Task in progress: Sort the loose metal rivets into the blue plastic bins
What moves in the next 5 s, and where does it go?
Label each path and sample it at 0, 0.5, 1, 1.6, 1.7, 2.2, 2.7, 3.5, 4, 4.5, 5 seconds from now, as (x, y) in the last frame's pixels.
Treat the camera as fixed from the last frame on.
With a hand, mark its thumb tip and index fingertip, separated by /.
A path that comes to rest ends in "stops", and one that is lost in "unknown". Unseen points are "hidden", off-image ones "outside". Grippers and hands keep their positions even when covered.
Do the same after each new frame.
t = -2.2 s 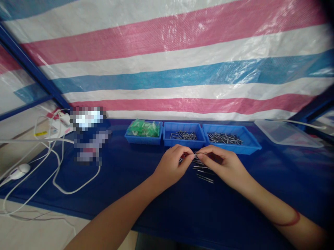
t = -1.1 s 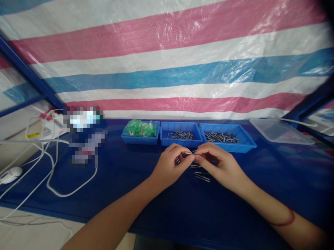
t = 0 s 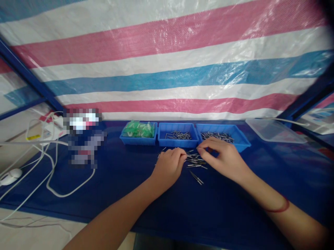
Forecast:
metal rivet: hidden (189, 154) (190, 155) (191, 144) (200, 135) hidden hidden hidden hidden hidden hidden
metal rivet: hidden hidden hidden hidden hidden hidden (188, 156) (192, 151) (216, 133) hidden hidden
left hand: (186, 157)/(186, 160) (187, 155)/(188, 159) (189, 158)/(190, 157) (190, 160)/(189, 153) (193, 166)/(192, 160) (194, 173)/(191, 173) (186, 157)/(188, 157) (186, 155)/(187, 153) (198, 177)/(197, 171) (198, 180)/(197, 174) (195, 174)/(197, 175)
right hand: (200, 149)/(199, 153) (193, 153)/(192, 156) (195, 156)/(193, 158) (200, 148)/(199, 151) (209, 140)/(208, 143) (211, 139)/(209, 140) (190, 161)/(187, 161) (194, 155)/(192, 154) (220, 132)/(218, 134) (213, 138)/(213, 139) (198, 151)/(198, 154)

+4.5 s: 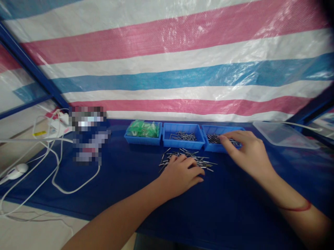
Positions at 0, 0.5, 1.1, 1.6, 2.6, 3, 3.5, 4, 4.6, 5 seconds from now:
metal rivet: hidden hidden hidden (199, 160) (198, 162) (199, 158) (236, 129) hidden hidden hidden
left hand: (204, 182)/(203, 176) (201, 175)/(202, 176) (192, 169)/(192, 169) (198, 162)/(196, 162) (204, 168)/(201, 166) (200, 162)/(196, 160) (197, 173)/(194, 165) (194, 175)/(195, 171) (194, 162)/(197, 159) (197, 159)/(194, 149)
right hand: (221, 139)/(220, 141) (205, 153)/(205, 155) (204, 155)/(203, 158) (200, 166)/(193, 162) (204, 163)/(201, 162) (204, 161)/(201, 160) (243, 132)/(244, 134) (221, 142)/(220, 142) (200, 161)/(197, 161) (198, 158)/(195, 161)

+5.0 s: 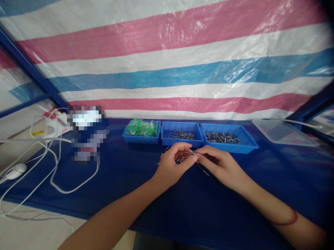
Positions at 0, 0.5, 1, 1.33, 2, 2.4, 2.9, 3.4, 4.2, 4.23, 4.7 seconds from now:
metal rivet: (194, 153) (193, 153) (197, 155) (224, 129) hidden hidden hidden hidden hidden hidden hidden
pile of loose metal rivets: (185, 159) (185, 159) (185, 159) (185, 159) (185, 159) (188, 156) (187, 155) (196, 159) stops
left hand: (195, 158)/(192, 148) (192, 154)/(193, 152) (192, 156)/(193, 155) (181, 153)/(180, 151) (181, 162)/(181, 160) (184, 164)/(181, 161) (184, 155)/(185, 157) (193, 156)/(193, 156) (190, 154)/(191, 152) (190, 154)/(192, 153) (189, 154)/(189, 154)
right hand: (196, 157)/(193, 159) (195, 158)/(193, 159) (203, 157)/(202, 158) (229, 132)/(227, 131) (201, 152)/(198, 152) (192, 165)/(188, 160) (192, 162)/(190, 163) (200, 152)/(196, 152) (191, 159)/(189, 161) (191, 159)/(188, 161) (196, 157)/(196, 157)

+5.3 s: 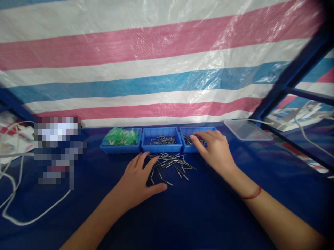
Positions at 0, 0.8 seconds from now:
pile of loose metal rivets: (170, 163) (158, 169)
right hand: (193, 139)/(194, 139) (167, 176)/(165, 162)

